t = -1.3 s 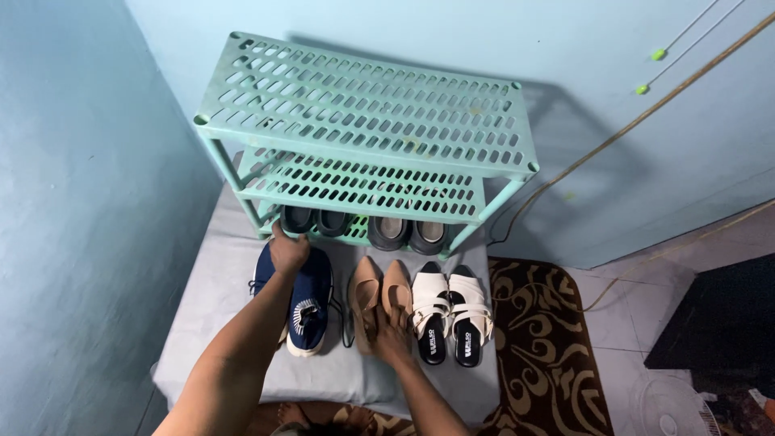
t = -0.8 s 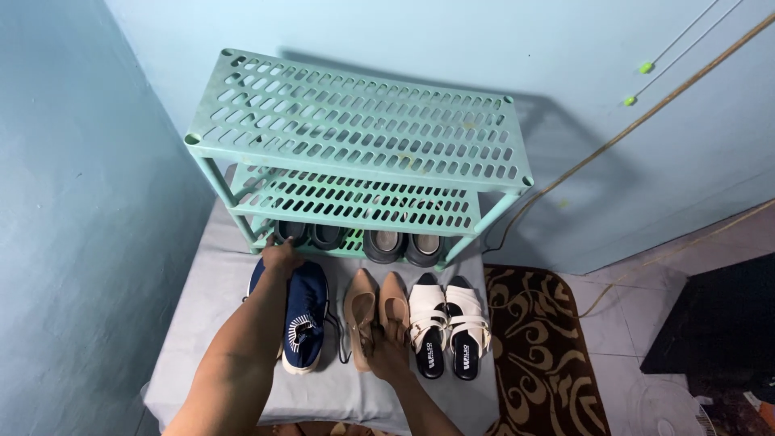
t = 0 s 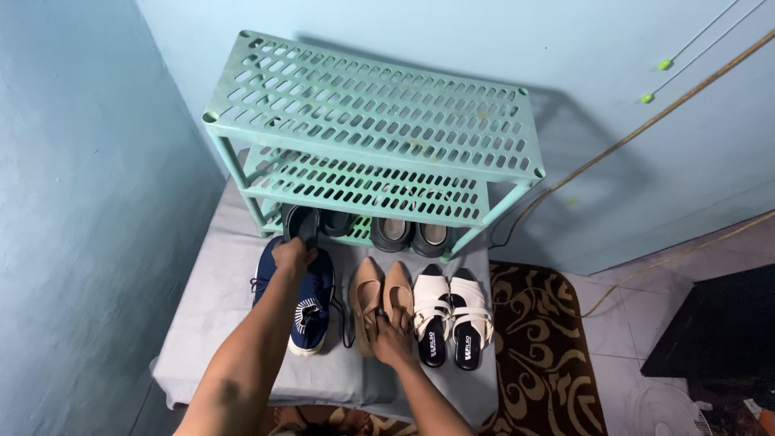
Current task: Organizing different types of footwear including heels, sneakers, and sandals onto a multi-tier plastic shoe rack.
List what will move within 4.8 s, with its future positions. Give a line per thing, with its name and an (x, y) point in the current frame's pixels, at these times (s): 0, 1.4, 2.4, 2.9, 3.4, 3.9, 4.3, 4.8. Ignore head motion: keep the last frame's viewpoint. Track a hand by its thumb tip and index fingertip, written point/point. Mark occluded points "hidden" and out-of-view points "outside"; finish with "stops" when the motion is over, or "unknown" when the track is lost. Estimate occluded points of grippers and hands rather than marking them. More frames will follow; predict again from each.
black perforated clog: (302, 225) (347, 286) (353, 292) (352, 301) stops
black perforated clog: (338, 219) (338, 219) (338, 219) (338, 219) (338, 219) (342, 220) (347, 223) (367, 252)
left hand: (302, 238)/(291, 238) (366, 305)/(362, 271) (358, 313)/(350, 276) (339, 308)/(333, 280) (336, 311)/(332, 289) stops
right hand: (370, 327)/(379, 313) (373, 329)/(381, 308) (373, 328)/(383, 312) (378, 321)/(384, 299) (362, 261)/(362, 247) (346, 252)/(342, 236) (338, 252)/(346, 236) (366, 291)/(369, 276)

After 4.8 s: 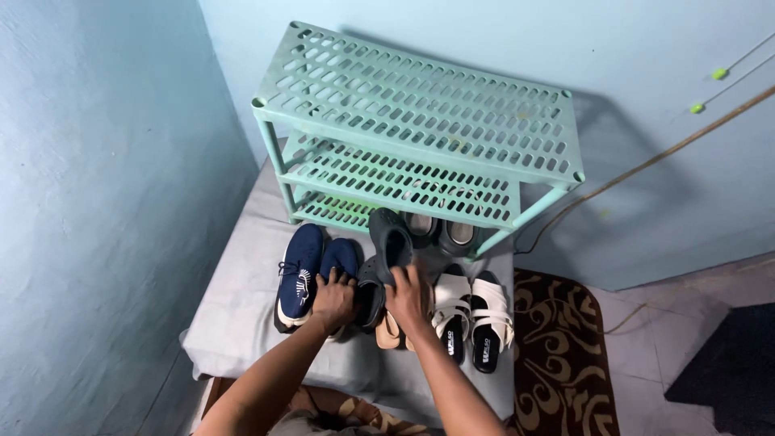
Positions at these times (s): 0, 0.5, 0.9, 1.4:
black perforated clog: (392, 246) (411, 291) stops
right hand: (387, 285)/(392, 270) (402, 333)/(405, 313) (398, 331)/(402, 315) (422, 290)/(428, 287)

